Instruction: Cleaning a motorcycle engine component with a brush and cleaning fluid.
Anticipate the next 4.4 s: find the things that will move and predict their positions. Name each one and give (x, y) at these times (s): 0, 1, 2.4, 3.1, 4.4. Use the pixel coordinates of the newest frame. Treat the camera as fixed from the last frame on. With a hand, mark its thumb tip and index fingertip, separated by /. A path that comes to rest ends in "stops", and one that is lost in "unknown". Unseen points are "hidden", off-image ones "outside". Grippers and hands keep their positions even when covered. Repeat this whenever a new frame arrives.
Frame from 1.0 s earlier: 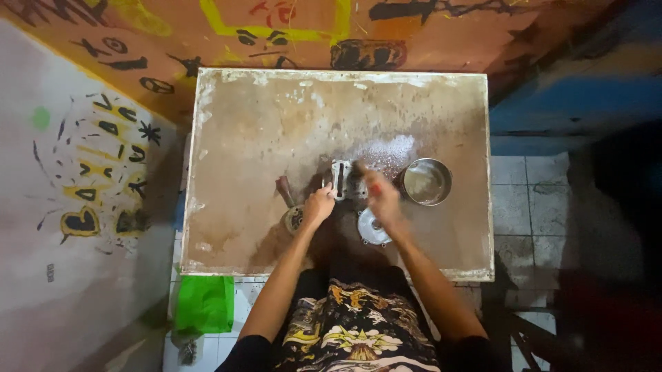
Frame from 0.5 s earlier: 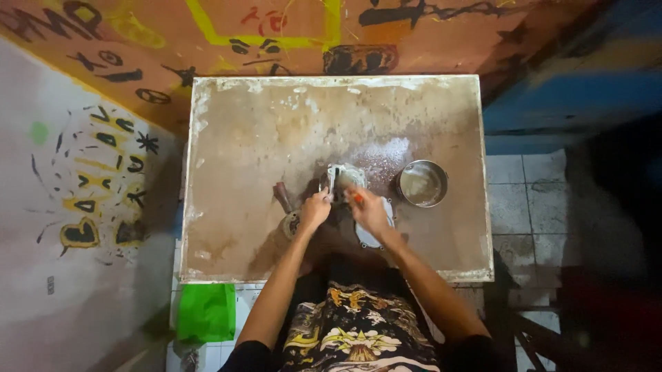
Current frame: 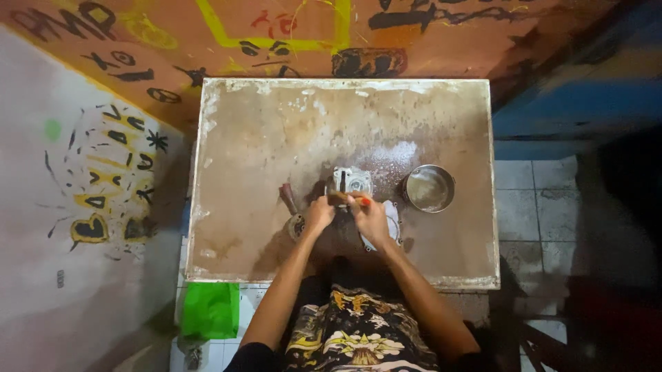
paintbrush with red-tipped wooden handle: (349, 199) (368, 189) (373, 186) (365, 213) (400, 226)
left hand: (334, 207)/(331, 201) (333, 198)/(333, 197) (335, 197)/(331, 187) (337, 189)/(330, 167) (359, 196)/(371, 188)
right hand: (350, 200)/(351, 196) (374, 186)/(372, 185) (375, 186)/(376, 181) (364, 216)/(365, 213) (407, 224)/(406, 224)

